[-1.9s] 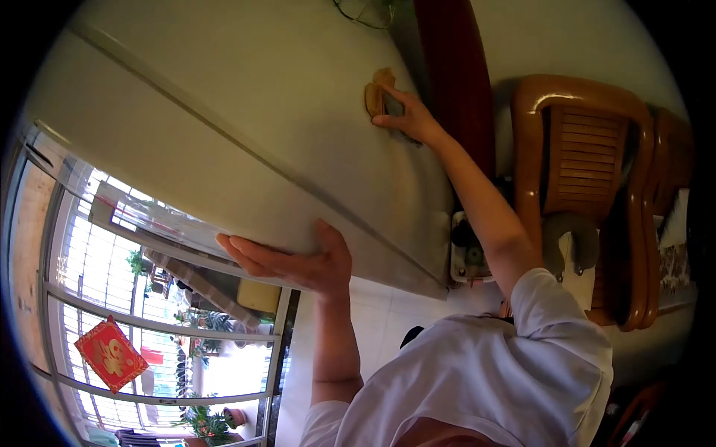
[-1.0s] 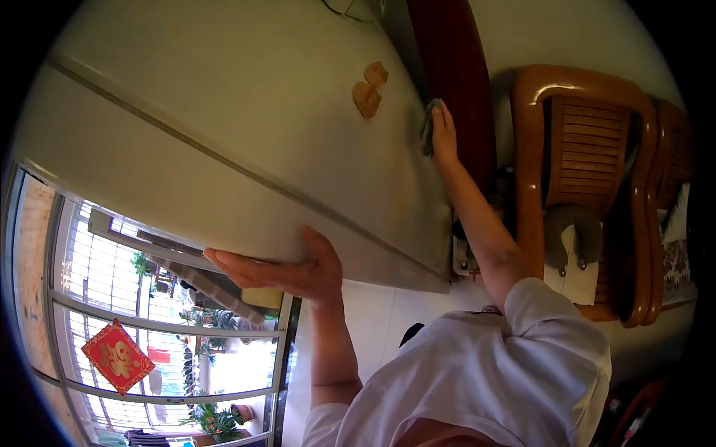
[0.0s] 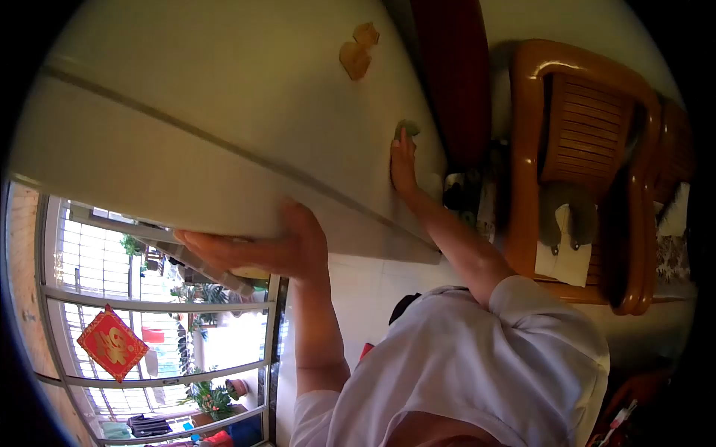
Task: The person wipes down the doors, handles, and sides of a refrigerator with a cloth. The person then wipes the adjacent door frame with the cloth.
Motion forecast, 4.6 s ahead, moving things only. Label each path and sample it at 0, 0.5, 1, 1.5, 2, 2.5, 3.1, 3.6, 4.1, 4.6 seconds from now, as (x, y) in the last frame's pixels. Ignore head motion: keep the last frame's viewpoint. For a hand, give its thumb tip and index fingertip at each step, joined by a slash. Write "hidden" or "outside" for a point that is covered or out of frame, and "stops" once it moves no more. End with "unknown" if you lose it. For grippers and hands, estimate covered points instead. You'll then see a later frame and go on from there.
green cleaning cloth: (406, 132) (407, 174) (400, 204) (412, 165) (413, 139) (401, 78) (408, 76) (429, 177) (422, 191) (414, 227)
left hand: (285, 190)/(186, 229) (294, 214)/(200, 231) (283, 256)/(226, 238) (317, 232)/(249, 243) (315, 230)/(246, 243) (304, 237)/(252, 249) (287, 269)/(244, 288) (283, 262)/(239, 276) (282, 254)/(241, 255) (318, 239)/(246, 246)
right hand: (393, 144)/(399, 126) (390, 186)/(399, 172) (380, 237)/(385, 210) (398, 170)/(403, 156) (403, 140)/(408, 133) (391, 82)/(394, 74) (399, 85)/(400, 74) (419, 174)/(424, 175) (403, 204)/(409, 193) (394, 238)/(398, 234)

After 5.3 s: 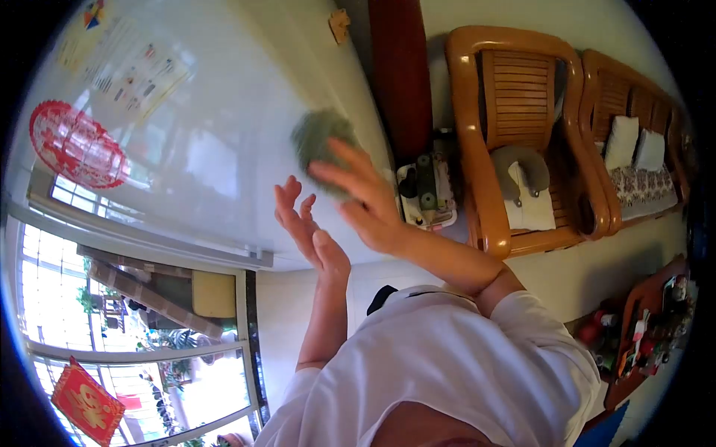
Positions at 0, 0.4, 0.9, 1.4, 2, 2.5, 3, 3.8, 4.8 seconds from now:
green cleaning cloth: (322, 145) (286, 191) (326, 186) (299, 201) (262, 232) (290, 242) (253, 246) (256, 253) (265, 248)
left hand: (324, 221)/(284, 184) (306, 223)/(275, 207) (351, 186)/(316, 183) (323, 199)/(288, 204) (262, 234)/(255, 231) (282, 242)/(290, 242) (249, 244)/(251, 248) (254, 251)/(255, 256) (266, 243)/(262, 252)
right hand: (339, 202)/(314, 166) (313, 254)/(289, 216) (322, 136)/(318, 76) (315, 150)/(316, 82) (310, 149)/(317, 85) (308, 147)/(316, 86) (316, 143)/(328, 87) (318, 144)/(345, 91) (276, 211)/(263, 224)

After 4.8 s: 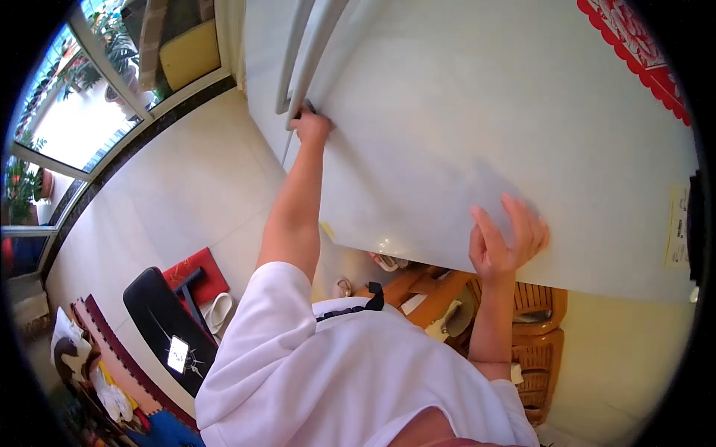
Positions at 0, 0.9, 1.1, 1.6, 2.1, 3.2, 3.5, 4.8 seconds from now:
green cleaning cloth: (307, 110) (343, 160) (348, 151) (320, 143) (313, 139) (311, 144) (303, 146) (286, 128)
left hand: (315, 111)/(298, 107) (349, 163)/(336, 149) (356, 158)/(343, 142) (315, 139)/(310, 132) (301, 129)/(300, 122) (311, 152)/(305, 138) (309, 156)/(303, 144) (282, 127)/(293, 121)
right hand: (491, 220)/(476, 209) (488, 221)/(476, 212) (483, 236)/(475, 229) (435, 185)/(418, 171) (323, 100)/(325, 64) (316, 47)/(341, 32) (317, 45)/(343, 32) (311, 45)/(335, 30)

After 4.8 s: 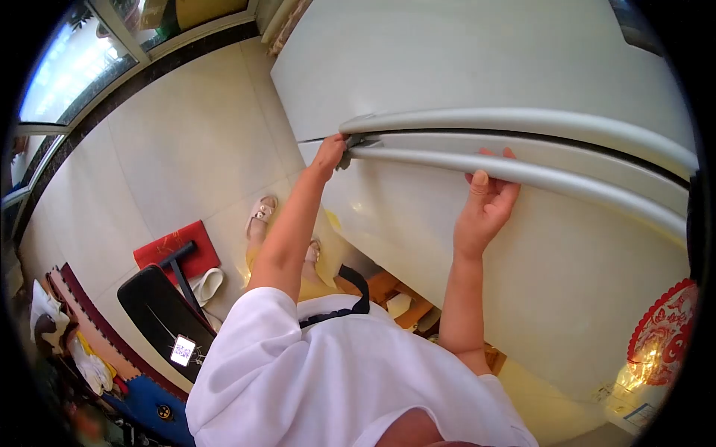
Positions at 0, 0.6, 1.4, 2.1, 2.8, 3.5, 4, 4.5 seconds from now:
green cleaning cloth: (348, 150) (380, 137) (418, 115) (437, 126) (539, 105) (546, 203) (602, 204) (640, 240)
left hand: (344, 149)/(357, 142) (372, 142)/(374, 138) (423, 104)/(420, 116) (457, 102)/(432, 109) (534, 137)/(530, 121) (534, 231)/(549, 192) (589, 235)/(608, 188) (612, 272)/(641, 236)
right hand: (483, 170)/(505, 152) (483, 170)/(503, 150) (484, 171)/(503, 152) (487, 175)/(508, 157) (488, 180)/(501, 165) (549, 299)/(572, 282) (549, 286)/(565, 282) (570, 296)/(583, 295)

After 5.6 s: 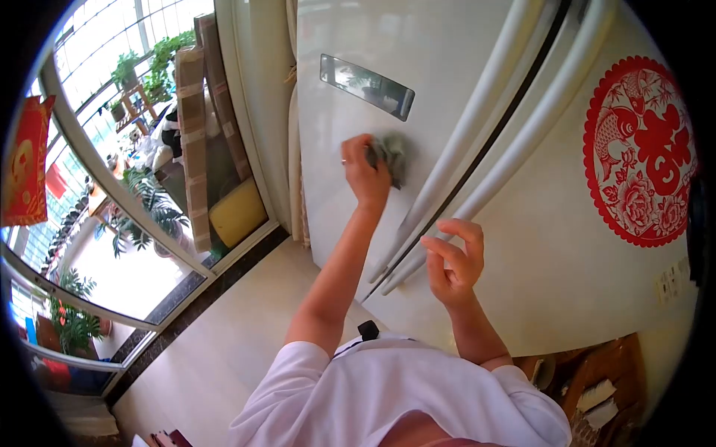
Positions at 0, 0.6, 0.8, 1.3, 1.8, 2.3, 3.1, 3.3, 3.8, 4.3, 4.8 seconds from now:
green cleaning cloth: (388, 158) (364, 131) (300, 115) (344, 162) (334, 175) (302, 186) (233, 166) (227, 154) (259, 56) outside (261, 28)
left hand: (378, 157)/(380, 137) (361, 138)/(356, 124) (308, 125)/(294, 116) (350, 167)/(334, 157) (342, 180)/(330, 177) (290, 176)/(298, 185) (230, 164)/(232, 164) (224, 157)/(226, 153) (228, 80)/(229, 64) (235, 10)/outside (254, 10)/outside
right hand: (435, 247)/(424, 240) (400, 208)/(383, 205) (397, 203)/(379, 199) (399, 193)/(382, 195) (398, 194)/(381, 195) (397, 210)/(382, 211) (232, 184)/(243, 163) (227, 163)/(238, 151) (254, 59)/(268, 50) (250, 11)/outside (253, 42)/(261, 25)

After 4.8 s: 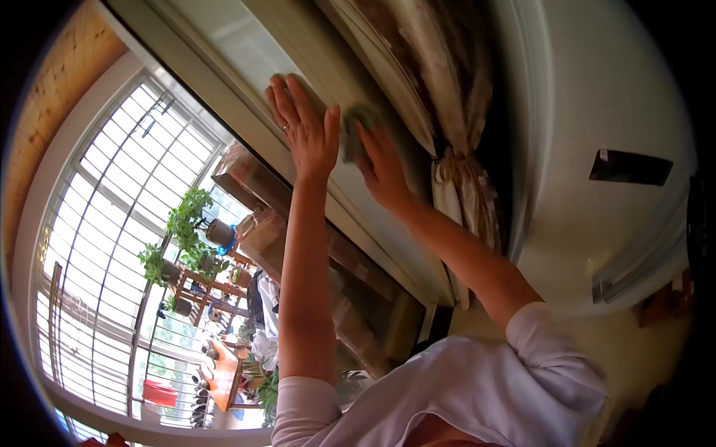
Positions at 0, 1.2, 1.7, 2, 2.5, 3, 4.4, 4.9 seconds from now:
green cleaning cloth: (358, 130) (411, 208) (423, 230) (422, 229) (413, 223) (417, 226) (425, 244) (429, 243)
left hand: (336, 105)/(290, 78) (350, 102)/(299, 80) (350, 104)/(299, 82) (350, 103)/(300, 82) (353, 104)/(298, 82) (349, 103)/(299, 82) stops
right hand: (358, 158)/(357, 124) (408, 217)/(414, 205) (422, 233)/(427, 224) (422, 230)/(427, 219) (412, 231)/(419, 220) (416, 233)/(421, 222) (423, 246)/(428, 242) (427, 249)/(432, 241)

